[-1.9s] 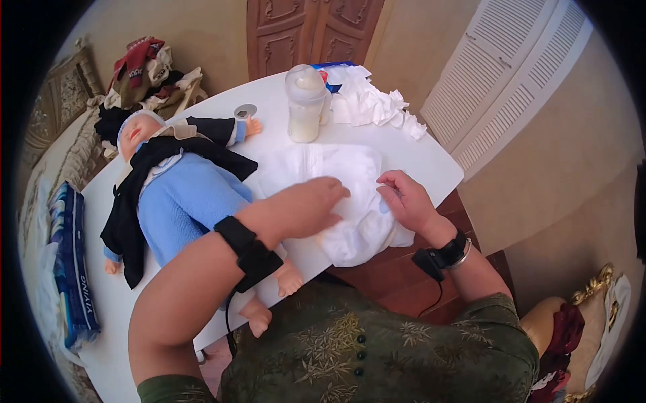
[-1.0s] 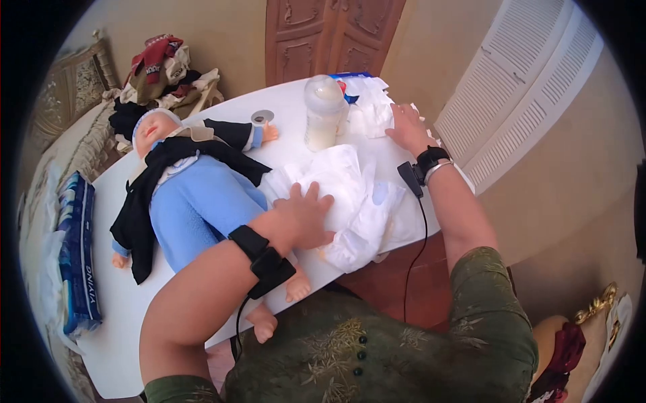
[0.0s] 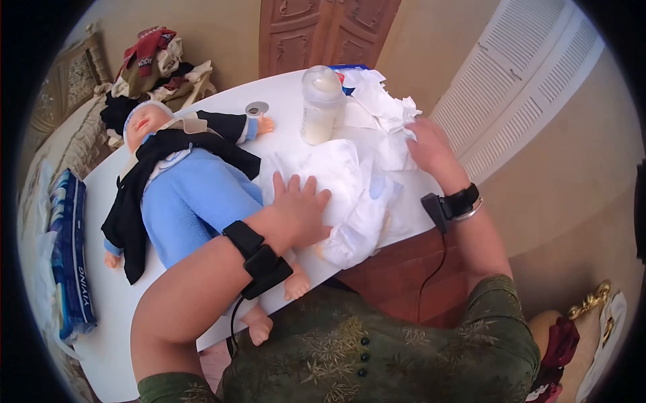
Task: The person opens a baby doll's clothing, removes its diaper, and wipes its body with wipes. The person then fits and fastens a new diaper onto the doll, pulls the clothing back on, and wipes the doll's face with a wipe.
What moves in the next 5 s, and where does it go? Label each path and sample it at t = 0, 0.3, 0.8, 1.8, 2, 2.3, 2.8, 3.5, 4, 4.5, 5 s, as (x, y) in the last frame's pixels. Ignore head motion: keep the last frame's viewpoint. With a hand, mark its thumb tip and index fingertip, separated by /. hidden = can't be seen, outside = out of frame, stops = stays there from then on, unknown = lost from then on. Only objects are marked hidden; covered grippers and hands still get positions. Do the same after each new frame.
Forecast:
white disposable diaper: (341, 196) (337, 206) (335, 208) (329, 200) (331, 202) (326, 193) (331, 203) (337, 205) (334, 199) (322, 195) (310, 193)
left hand: (323, 231)/(322, 194) (325, 235)/(328, 196) (315, 243)/(308, 185) (305, 207)/(274, 177) (308, 208)/(291, 189) (328, 229)/(320, 209) (325, 260)/(312, 192) (323, 235)/(318, 201) (314, 255)/(310, 191) (301, 174)/(294, 152) (265, 160)/(252, 150)
right hand: (409, 142)/(406, 131) (337, 202)/(326, 189) (351, 220)/(351, 175) (371, 248)/(361, 234) (359, 240)/(354, 233) (355, 237)/(352, 231) (368, 275)/(355, 253) (365, 245)/(347, 198) (387, 230)/(374, 186) (394, 254)/(381, 245) (403, 257)/(388, 239)

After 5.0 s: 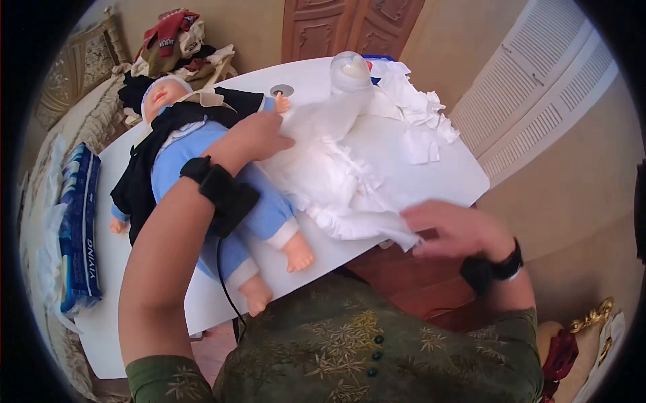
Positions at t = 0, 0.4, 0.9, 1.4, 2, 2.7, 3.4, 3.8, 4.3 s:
baby doll in blue trousers and black jacket: (190, 146) (190, 146) (190, 146) (190, 146) (187, 159) (162, 149) (89, 113) (71, 95) (87, 201)
white disposable diaper: (328, 173) (338, 177) (337, 168) (278, 219) stops
left hand: (284, 137)/(272, 127) (317, 124)/(304, 121) (174, 150)/(175, 149) (157, 159)/(151, 174) (153, 134)/(165, 146) (103, 122)/(142, 119) unknown
right hand: (420, 246)/(405, 227) (332, 134)/(329, 139) (346, 128)/(349, 124) (255, 102)/(269, 102) (183, 121)/(202, 139) (160, 142)/(181, 99) (96, 121)/(87, 85) (90, 99)/(81, 79) (126, 224)/(101, 204)

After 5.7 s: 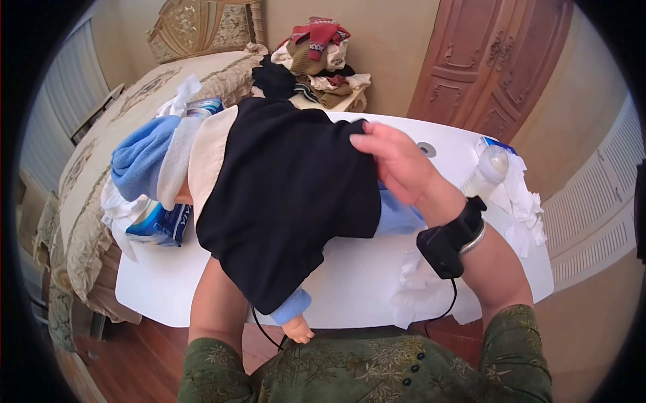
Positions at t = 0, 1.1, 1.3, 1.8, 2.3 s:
right hand: (351, 139)/(340, 137) (288, 341)/(272, 336) (344, 118)/(337, 100) (266, 85)/(270, 87) (314, 226)/(337, 205)

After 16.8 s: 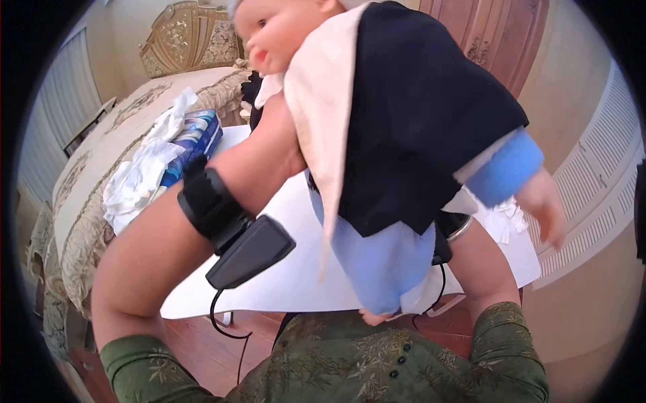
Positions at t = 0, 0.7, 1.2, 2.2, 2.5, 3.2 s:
baby doll in blue trousers and black jacket: (378, 171) (365, 163) (316, 167) (333, 185) (331, 192) (329, 190)
white disposable diaper: (422, 294) (426, 288) (387, 289) hidden hidden (382, 315)
left hand: (316, 71)/(342, 77) (332, 93)/(287, 112) (276, 96)/(253, 91) (300, 136)/(294, 139) (302, 149)/(298, 147) (307, 246)/(316, 246)
right hand: (348, 166)/(334, 126) (352, 141)/(337, 117) (335, 167)/(325, 142) (349, 181)/(339, 165) (350, 177)/(339, 163) (368, 198)/(354, 186)

